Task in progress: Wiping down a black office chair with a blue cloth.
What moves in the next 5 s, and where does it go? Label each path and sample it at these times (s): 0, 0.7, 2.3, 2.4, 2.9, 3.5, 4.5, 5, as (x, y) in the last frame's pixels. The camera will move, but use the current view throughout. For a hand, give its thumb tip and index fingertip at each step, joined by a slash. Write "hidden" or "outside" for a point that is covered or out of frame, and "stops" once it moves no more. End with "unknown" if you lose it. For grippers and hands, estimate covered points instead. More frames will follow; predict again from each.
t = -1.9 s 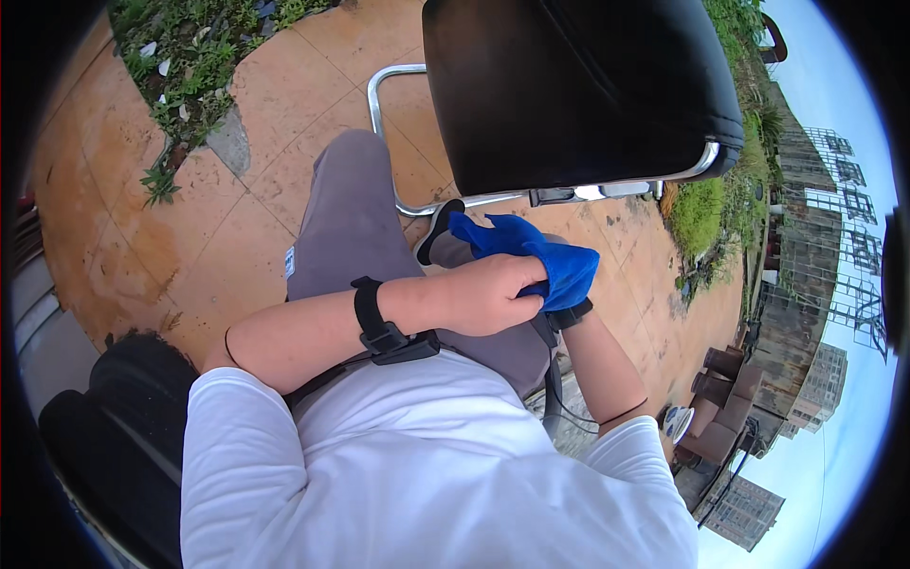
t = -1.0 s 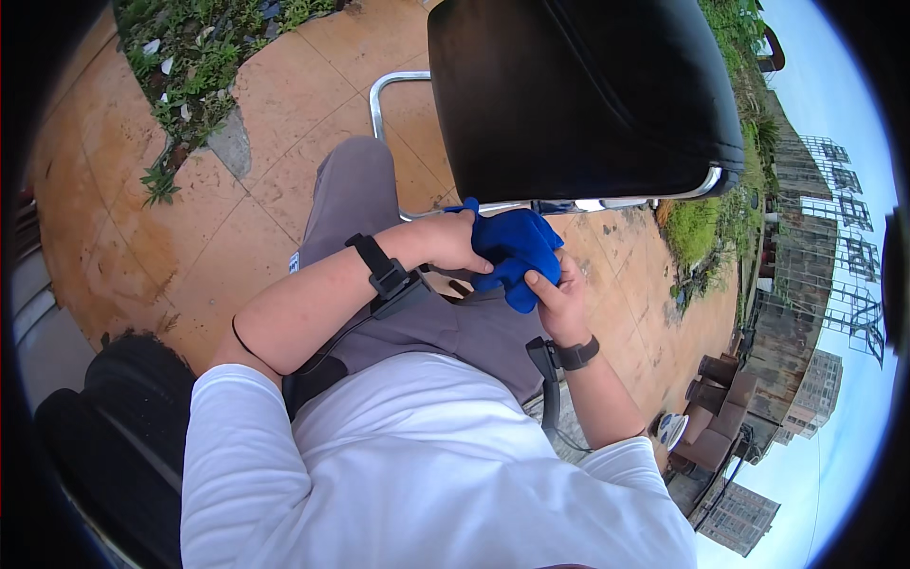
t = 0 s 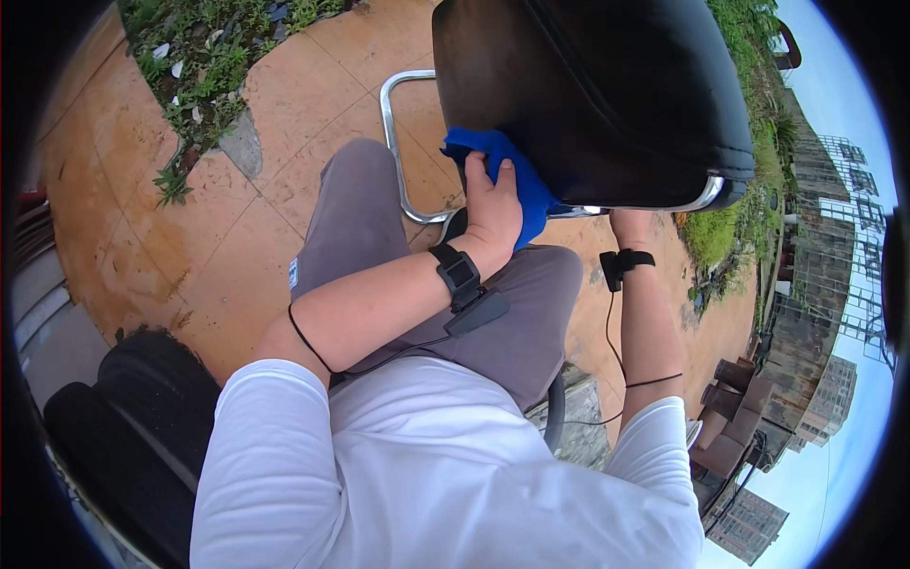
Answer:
blue microfiber cloth: (509, 178) (465, 198) (522, 156) (521, 150) (491, 116) (460, 156) (448, 66) (486, 101)
left hand: (506, 161)/(494, 146) (448, 170)/(455, 176) (603, 221)/(624, 197) (572, 211)/(584, 190) (557, 165)/(562, 139) (457, 136)/(464, 136) (470, 86)/(471, 74) (460, 73)/(486, 60)
right hand: (613, 188)/(622, 176) (608, 202)/(633, 179) (611, 177)/(610, 182) (609, 179)/(610, 184) (611, 180)/(612, 187) (602, 190)/(608, 184) (594, 193)/(610, 172) (608, 186)/(611, 180)

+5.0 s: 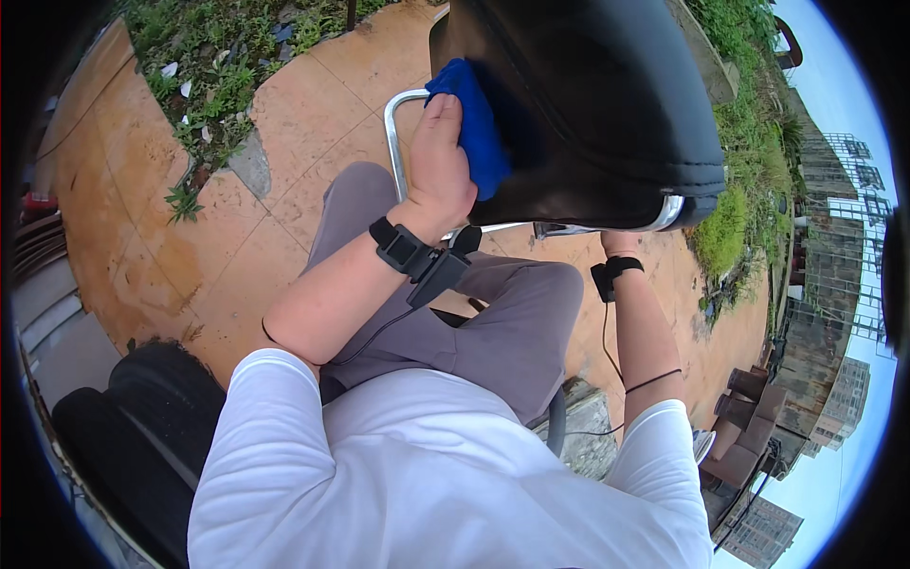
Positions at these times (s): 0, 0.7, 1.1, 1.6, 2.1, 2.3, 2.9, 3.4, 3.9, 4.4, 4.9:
blue microfiber cloth: (472, 125) (485, 98) (503, 101) (458, 128) (559, 89) (471, 126) (592, 122) (467, 113) (491, 95) (474, 91) (422, 22)
left hand: (445, 100)/(471, 84) (555, 217)/(578, 166) (539, 169)/(572, 150) (500, 169)/(455, 55) (536, 171)/(581, 113) (478, 141)/(508, 89) (509, 105)/(605, 60) (506, 151)/(505, 91) (521, 124)/(519, 68) (500, 94)/(487, 45) outside
right hand: (605, 202)/(608, 196) (608, 192)/(601, 194) (609, 193)/(602, 195) (606, 191)/(600, 194) (607, 192)/(602, 194) (608, 191)/(602, 192) (608, 190)/(603, 193) (654, 181)/(668, 127) (595, 168)/(682, 85) (622, 222)/(706, 151) (601, 301)/(711, 248)

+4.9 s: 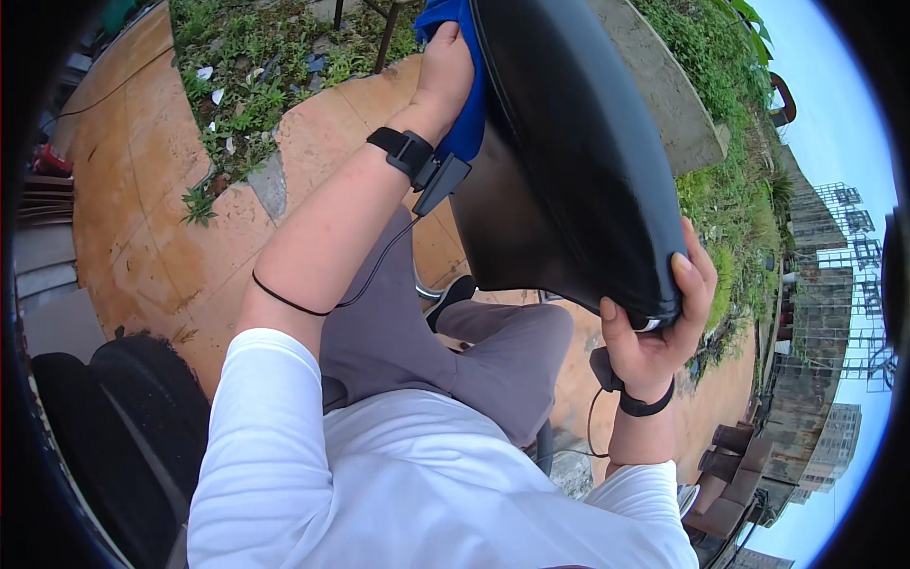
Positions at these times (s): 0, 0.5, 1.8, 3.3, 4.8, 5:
blue microfiber cloth: (464, 78) (499, 175) (493, 93) (463, 106) (460, 185) (447, 125)
left hand: (463, 26)/(482, 27) (542, 228)/(541, 175) (489, 32)/(491, 18) (464, 73)/(477, 73) (447, 153)/(466, 168) (444, 96)/(467, 108)
right hand: (596, 296)/(675, 245) (597, 312)/(704, 275) (633, 315)/(732, 296) (657, 338)/(695, 275) (683, 286)/(697, 241) (702, 340)/(717, 282)

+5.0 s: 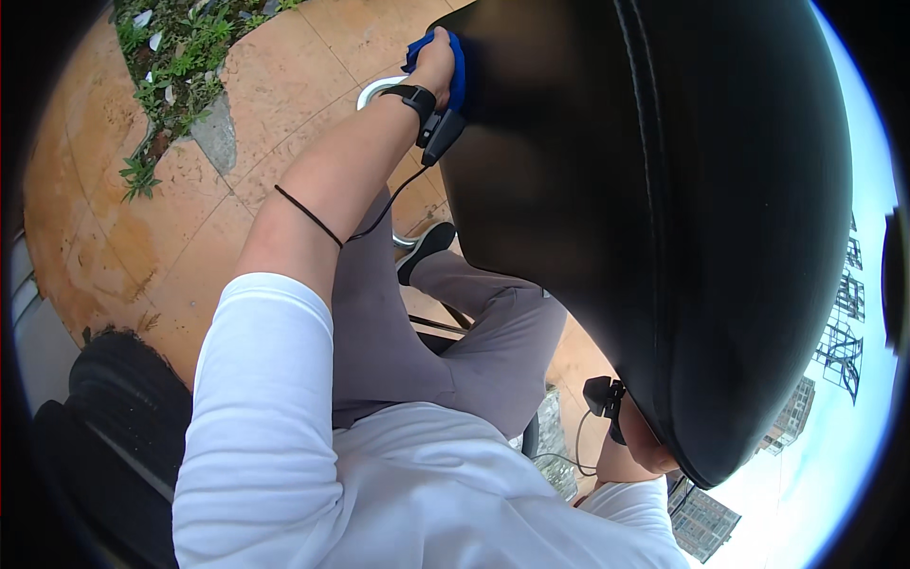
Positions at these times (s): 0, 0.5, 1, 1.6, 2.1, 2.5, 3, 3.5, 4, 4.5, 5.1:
blue microfiber cloth: (446, 68) (451, 58) (465, 40) (528, 104) (630, 430) (754, 267) (679, 428) (811, 199) hidden hidden outside
left hand: (446, 31)/(475, 49) (452, 21)/(462, 43) outside/(482, 7) (494, 18)/(569, 28) (670, 537)/(659, 233) (769, 292)/(807, 178) (644, 446)/(730, 384) (800, 197)/(821, 196) unknown
right hand: (712, 440)/(739, 365) (702, 446)/(732, 362) (636, 436)/(738, 424) (653, 421)/(743, 422) (632, 436)/(734, 426) (646, 417)/(730, 425) (642, 425)/(725, 423) (641, 419)/(728, 427) (647, 440)/(724, 431) (641, 428)/(719, 438) (640, 423)/(726, 430)

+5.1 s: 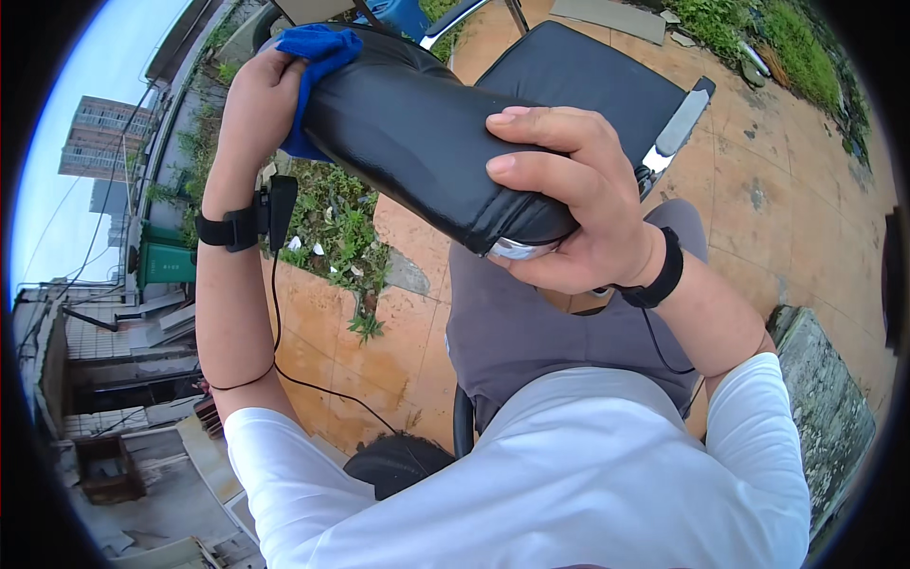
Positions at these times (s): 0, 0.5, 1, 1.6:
blue microfiber cloth: (310, 71) (481, 115) (463, 105) (417, 101)
left hand: (301, 54)/(306, 47) (540, 173)/(533, 165) (517, 148)/(504, 93) (426, 69)/(441, 3)
right hand: (505, 234)/(498, 163) (521, 261)/(583, 153) (563, 127)/(566, 73) (414, 149)/(424, 119)

